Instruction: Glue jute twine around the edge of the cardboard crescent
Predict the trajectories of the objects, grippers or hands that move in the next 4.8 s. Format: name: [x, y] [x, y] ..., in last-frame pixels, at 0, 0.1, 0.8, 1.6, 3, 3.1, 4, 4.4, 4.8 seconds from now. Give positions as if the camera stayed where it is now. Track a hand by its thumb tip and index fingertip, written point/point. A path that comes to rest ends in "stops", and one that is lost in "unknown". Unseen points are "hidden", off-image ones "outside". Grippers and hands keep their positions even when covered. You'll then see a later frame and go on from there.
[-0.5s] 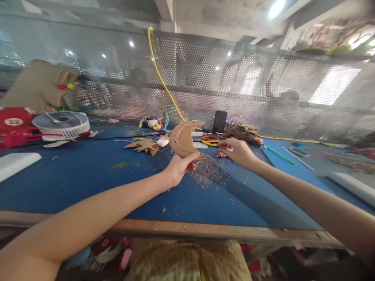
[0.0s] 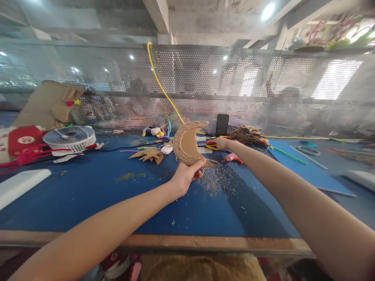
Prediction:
twine-edged cardboard crescent: [186, 143] [186, 144] [186, 141] [176, 137] [182, 139] [182, 138] [180, 143] [199, 146] [206, 148]
red and yellow scissors: [211, 144] [211, 145] [231, 136] [242, 171] [243, 175] [242, 174] [245, 178] [245, 185] [245, 182]
short jute twine offcut: [213, 163] [214, 163] [214, 162] [204, 171] hidden hidden hidden [208, 195] [208, 195]
left hand: [209, 160]/[203, 163] [209, 160]/[203, 163] [209, 160]/[204, 162] [205, 157]/[200, 155] [209, 162]/[205, 161] [209, 161]/[205, 161] [201, 154]/[195, 155] [211, 161]/[212, 162] [217, 171]/[218, 171]
right hand: [208, 144]/[208, 139] [208, 145]/[208, 141] [233, 141]/[239, 142] [237, 176]/[250, 176] [236, 178]/[248, 182] [236, 178]/[247, 181] [243, 183]/[247, 170] [245, 185]/[248, 176] [246, 182]/[248, 173]

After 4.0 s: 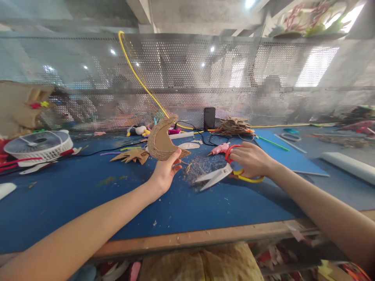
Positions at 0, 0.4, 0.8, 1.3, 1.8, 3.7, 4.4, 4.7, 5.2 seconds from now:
twine-edged cardboard crescent: [160, 140] [178, 143] [185, 144] [183, 144] [176, 139] [175, 145] [176, 145] [184, 150] [208, 152]
red and yellow scissors: [229, 169] [229, 177] [228, 174] [240, 143] [211, 136] [206, 140] stops
left hand: [182, 150]/[177, 152] [192, 157]/[193, 158] [197, 166]/[199, 166] [196, 165]/[196, 164] [195, 163]/[194, 160] [192, 157]/[192, 160] [193, 159]/[193, 160] [198, 165]/[197, 165] [207, 162]/[203, 174]
right hand: [227, 175]/[232, 162] [229, 176]/[232, 167] [229, 174]/[232, 165] [236, 147]/[244, 146] [207, 136]/[209, 133] unknown

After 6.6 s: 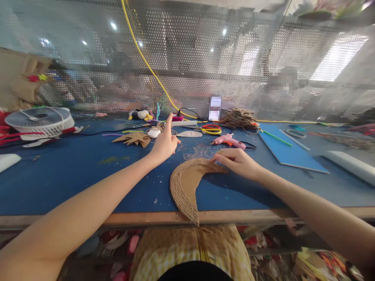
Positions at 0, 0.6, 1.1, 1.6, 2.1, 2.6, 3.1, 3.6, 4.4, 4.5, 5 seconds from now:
pink hot glue gun: [227, 140] [227, 140] [227, 140] [225, 139] [226, 131] [230, 127] [224, 135] stops
left hand: [174, 138]/[171, 116] [184, 148]/[189, 151] [197, 158]/[199, 158] [195, 159]/[199, 157] [195, 158]/[199, 156] [195, 158]/[199, 156] [194, 155]/[199, 157] [194, 155]/[198, 157] [192, 150]/[195, 139] [189, 145]/[194, 137] [186, 137]/[194, 138]
right hand: [215, 157]/[210, 162] [205, 148]/[205, 150] [261, 165]/[271, 177] [226, 143]/[231, 147] [229, 136]/[233, 132] [233, 132]/[237, 126] [224, 140]/[229, 143] [218, 143]/[211, 144] [221, 142]/[215, 142] [221, 143]/[215, 142] [222, 135]/[218, 140]

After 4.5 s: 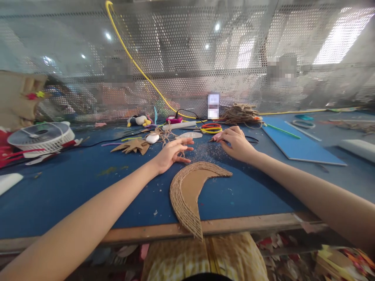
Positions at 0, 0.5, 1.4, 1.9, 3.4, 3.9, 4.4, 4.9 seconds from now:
left hand: [188, 148]/[193, 139] [184, 140]/[193, 140] [183, 140]/[194, 141] [183, 140]/[194, 142] [193, 166]/[196, 157] [194, 158]/[200, 153] [189, 152]/[195, 153] [194, 154]/[200, 149]
right hand: [222, 142]/[216, 142] [222, 134]/[218, 140] [224, 133]/[233, 143] [226, 139]/[221, 140] [216, 142]/[220, 148] [210, 155]/[208, 156] [213, 148]/[210, 150] [206, 152]/[204, 154]

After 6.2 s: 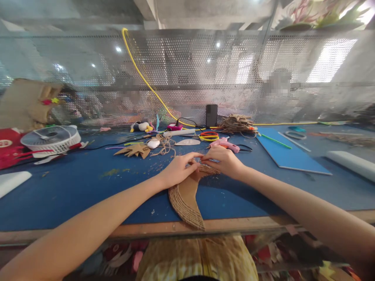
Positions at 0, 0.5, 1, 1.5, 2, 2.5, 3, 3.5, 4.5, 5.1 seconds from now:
twine-edged cardboard crescent: [185, 193] [185, 193] [185, 191] [196, 194] stops
pink hot glue gun: [224, 144] [224, 144] [224, 144] [224, 144] [222, 143] [222, 138] [220, 137] [227, 137] [216, 149] [217, 149]
left hand: [200, 164]/[204, 156] [196, 160]/[196, 162] [192, 159]/[191, 162] [190, 159]/[189, 163] [192, 162]/[196, 159] [193, 165]/[197, 167] [195, 167]/[198, 168] stops
right hand: [203, 162]/[200, 162] [205, 162]/[204, 163] [210, 178]/[209, 165] [208, 171]/[201, 165] [222, 146]/[226, 142] [224, 143]/[227, 145] [221, 144]/[224, 142] [227, 144]/[232, 142] [221, 152]/[224, 152] [221, 151]/[225, 151]

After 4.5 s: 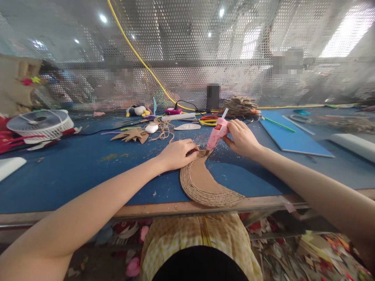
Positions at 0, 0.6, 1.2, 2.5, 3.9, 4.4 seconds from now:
twine-edged cardboard crescent: [199, 179] [199, 179] [199, 179] [199, 179] [188, 180] [187, 179]
pink hot glue gun: [218, 133] [219, 132] [218, 133] [219, 133] [228, 122] [224, 131]
left hand: [197, 153]/[199, 153] [197, 152]/[198, 153] [197, 152]/[198, 153] [197, 152]/[198, 153] [193, 154]/[196, 152] [194, 145]/[198, 144]
right hand: [222, 135]/[225, 136] [222, 135]/[227, 135] [222, 135]/[224, 136] [225, 133]/[225, 134] [231, 127]/[232, 115] [225, 130]/[225, 128]

